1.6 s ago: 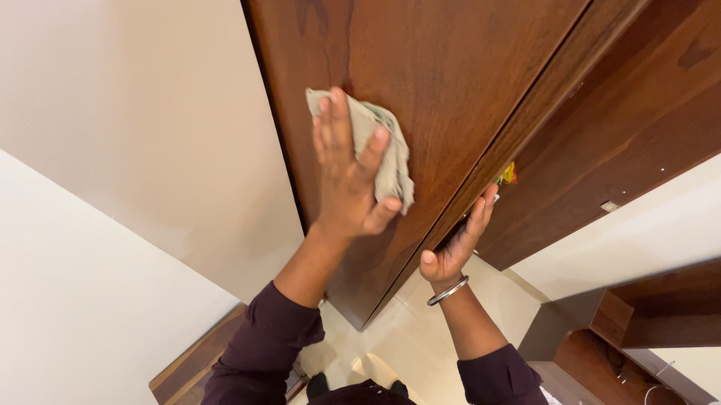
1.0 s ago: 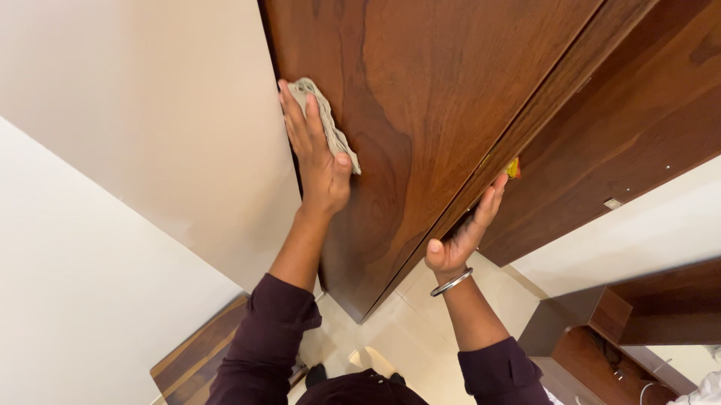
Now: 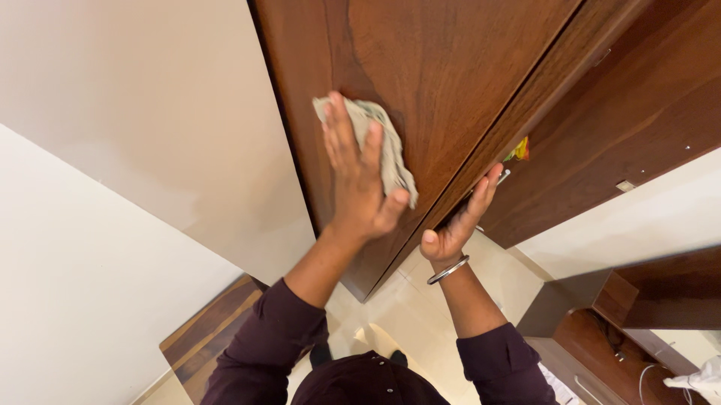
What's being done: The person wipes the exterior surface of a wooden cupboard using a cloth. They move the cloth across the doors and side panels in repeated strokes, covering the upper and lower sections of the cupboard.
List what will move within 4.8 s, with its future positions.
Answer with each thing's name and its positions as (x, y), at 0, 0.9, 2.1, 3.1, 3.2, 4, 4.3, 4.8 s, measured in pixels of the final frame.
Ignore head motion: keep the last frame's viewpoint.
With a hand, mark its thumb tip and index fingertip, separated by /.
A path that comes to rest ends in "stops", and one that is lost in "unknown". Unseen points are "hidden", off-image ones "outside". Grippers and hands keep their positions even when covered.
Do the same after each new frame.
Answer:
beige cleaning cloth: (372, 146) (326, 118) (428, 199) (553, 91) (564, 85) (496, 146) (487, 152) (524, 108)
left hand: (405, 189)/(370, 125) (360, 152)/(306, 97) (394, 275)/(405, 183) (459, 213)/(419, 182) (458, 210)/(423, 184) (455, 209)/(424, 185) (453, 209)/(427, 186) (464, 214)/(428, 196)
right hand: (427, 235)/(490, 177) (425, 234)/(484, 179) (405, 254)/(447, 197) (509, 140)/(561, 76) (523, 130)/(572, 69) (466, 206)/(491, 132) (457, 205)/(484, 141) (485, 158)/(517, 102)

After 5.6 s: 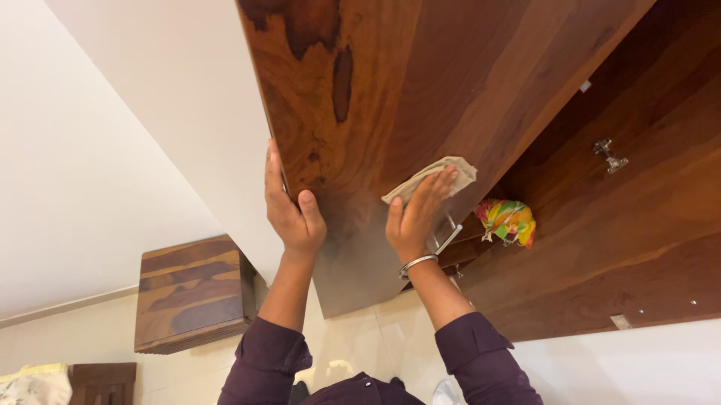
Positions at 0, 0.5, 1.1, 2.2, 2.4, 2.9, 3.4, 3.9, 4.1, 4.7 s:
beige cleaning cloth: (433, 179) (393, 149) (536, 85) (552, 113) (550, 116) (516, 157) (501, 169) (510, 160) (512, 160) (469, 161)
right hand: (400, 196)/(438, 170) (351, 178)/(379, 139) (481, 114)/(545, 71) (552, 112)/(543, 107) (558, 116)/(544, 101) (513, 160)/(525, 145) (500, 159)/(521, 145) (542, 144)/(525, 137) (542, 144)/(530, 129) (433, 173)/(487, 146)

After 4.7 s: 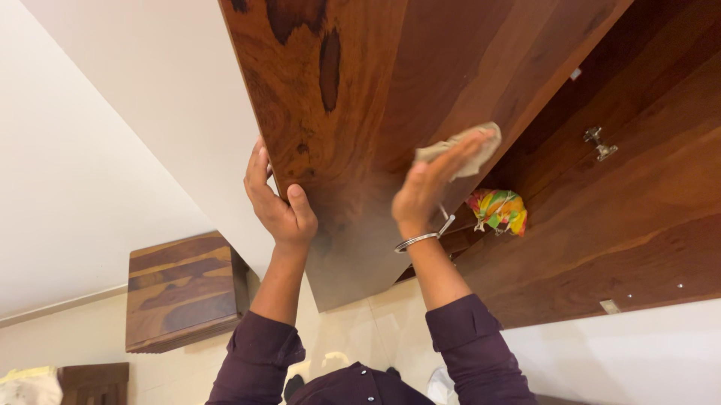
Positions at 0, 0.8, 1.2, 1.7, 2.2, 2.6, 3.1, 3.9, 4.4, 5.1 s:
beige cleaning cloth: (462, 150) (493, 97) (527, 103) (505, 141) (493, 153) (409, 170) (367, 141) (504, 131) (438, 165) (351, 137)
right hand: (425, 162)/(479, 135) (446, 116)/(516, 80) (501, 116)/(561, 94) (537, 126)/(513, 112) (490, 159)/(515, 146) (376, 197)/(414, 159) (329, 167)/(339, 126) (492, 142)/(536, 126) (410, 174)/(455, 152) (313, 168)/(319, 124)

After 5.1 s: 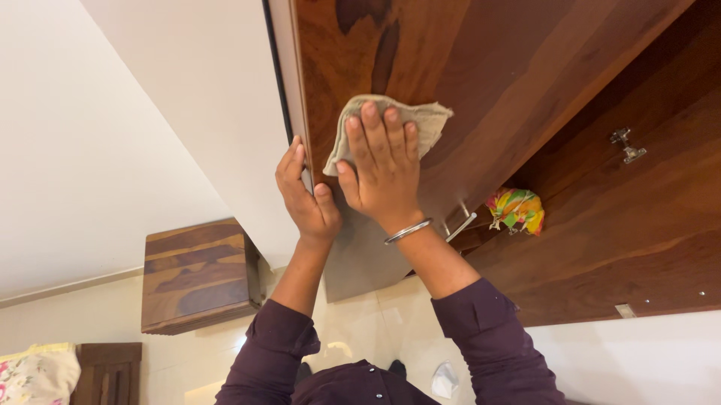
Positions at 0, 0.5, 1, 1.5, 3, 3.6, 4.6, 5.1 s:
beige cleaning cloth: (385, 130) (512, 82) (554, 119) (477, 177) (373, 155) (349, 143) (445, 109) (508, 130)
left hand: (321, 182)/(298, 146) (323, 184)/(298, 147) (323, 185)/(301, 146) (330, 187)/(298, 146) (419, 176)/(379, 142) (402, 157)/(341, 132) (490, 130)/(452, 94) (542, 158)/(539, 120)
right hand: (344, 160)/(355, 117) (460, 109)/(515, 63) (524, 129)/(578, 110) (452, 181)/(495, 167) (574, 136)/(578, 121) (556, 125)/(527, 123) (545, 127)/(516, 116) (561, 123)/(517, 104)

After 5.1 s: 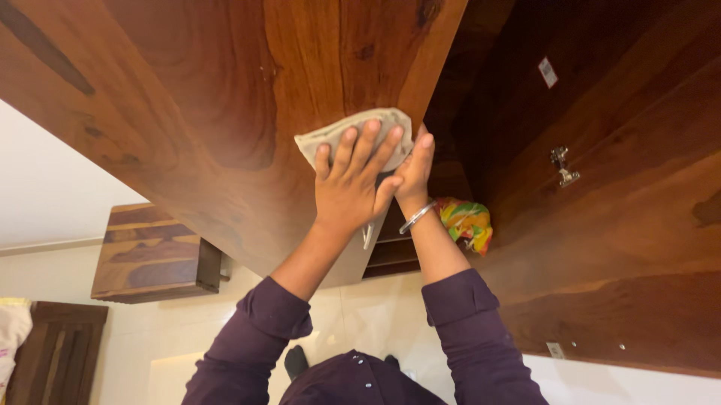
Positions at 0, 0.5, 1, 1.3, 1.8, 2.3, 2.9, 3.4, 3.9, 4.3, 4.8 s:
beige cleaning cloth: (358, 137) (314, 173) (171, 169) (130, 136) (308, 122) (298, 157) (165, 153) (260, 115) (282, 147) (160, 154) (240, 172)
left hand: (400, 172)/(394, 129) (352, 193)/(346, 163) (228, 176)/(174, 152) (200, 145)/(115, 123) (361, 147)/(338, 104) (341, 175)/(329, 143) (231, 162)/(168, 136) (328, 139)/(285, 97) (317, 166)/(314, 136) (224, 161)/(170, 138) (280, 192)/(252, 160)
right hand: (433, 135)/(399, 108) (420, 129)/(399, 109) (430, 132)/(411, 111) (435, 130)/(413, 110) (433, 131)/(409, 113) (428, 130)/(407, 114) (437, 133)/(419, 114) (434, 132)/(417, 113) (430, 129)/(410, 111) (432, 130)/(413, 109) (430, 135)/(413, 144)

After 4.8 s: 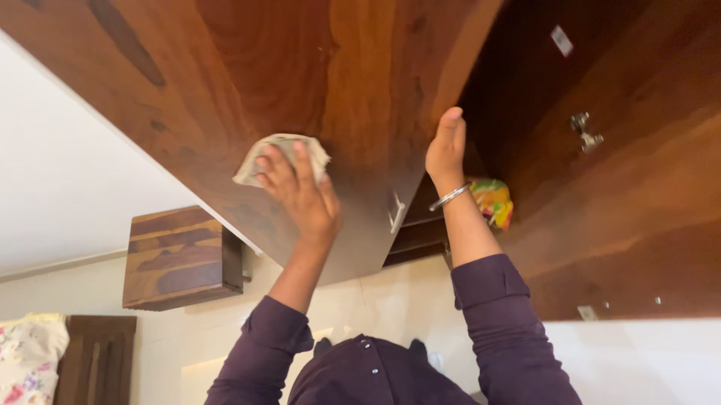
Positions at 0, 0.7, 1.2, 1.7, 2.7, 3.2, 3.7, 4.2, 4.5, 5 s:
beige cleaning cloth: (284, 160) (512, 222) (639, 158) outside (658, 220) (541, 221) (556, 231) (520, 139) (519, 129) (429, 89)
wooden cupboard door: (620, 225) (620, 225) outside outside outside (668, 197) (579, 124) (548, 96) (547, 86) (566, 70)
left hand: (321, 176)/(295, 146) (487, 200)/(514, 200) (629, 159)/(627, 138) outside (632, 241)/(662, 211) (527, 246)/(525, 202) (550, 265)/(583, 249) (512, 174)/(536, 142) (502, 156)/(513, 123) (464, 113)/(443, 74)
right hand: (455, 110)/(437, 123) (616, 257)/(592, 258) outside outside outside (593, 279)/(605, 256) (524, 218)/(531, 198) (498, 172)/(505, 151) (516, 135)/(519, 115) (517, 125)/(515, 118)

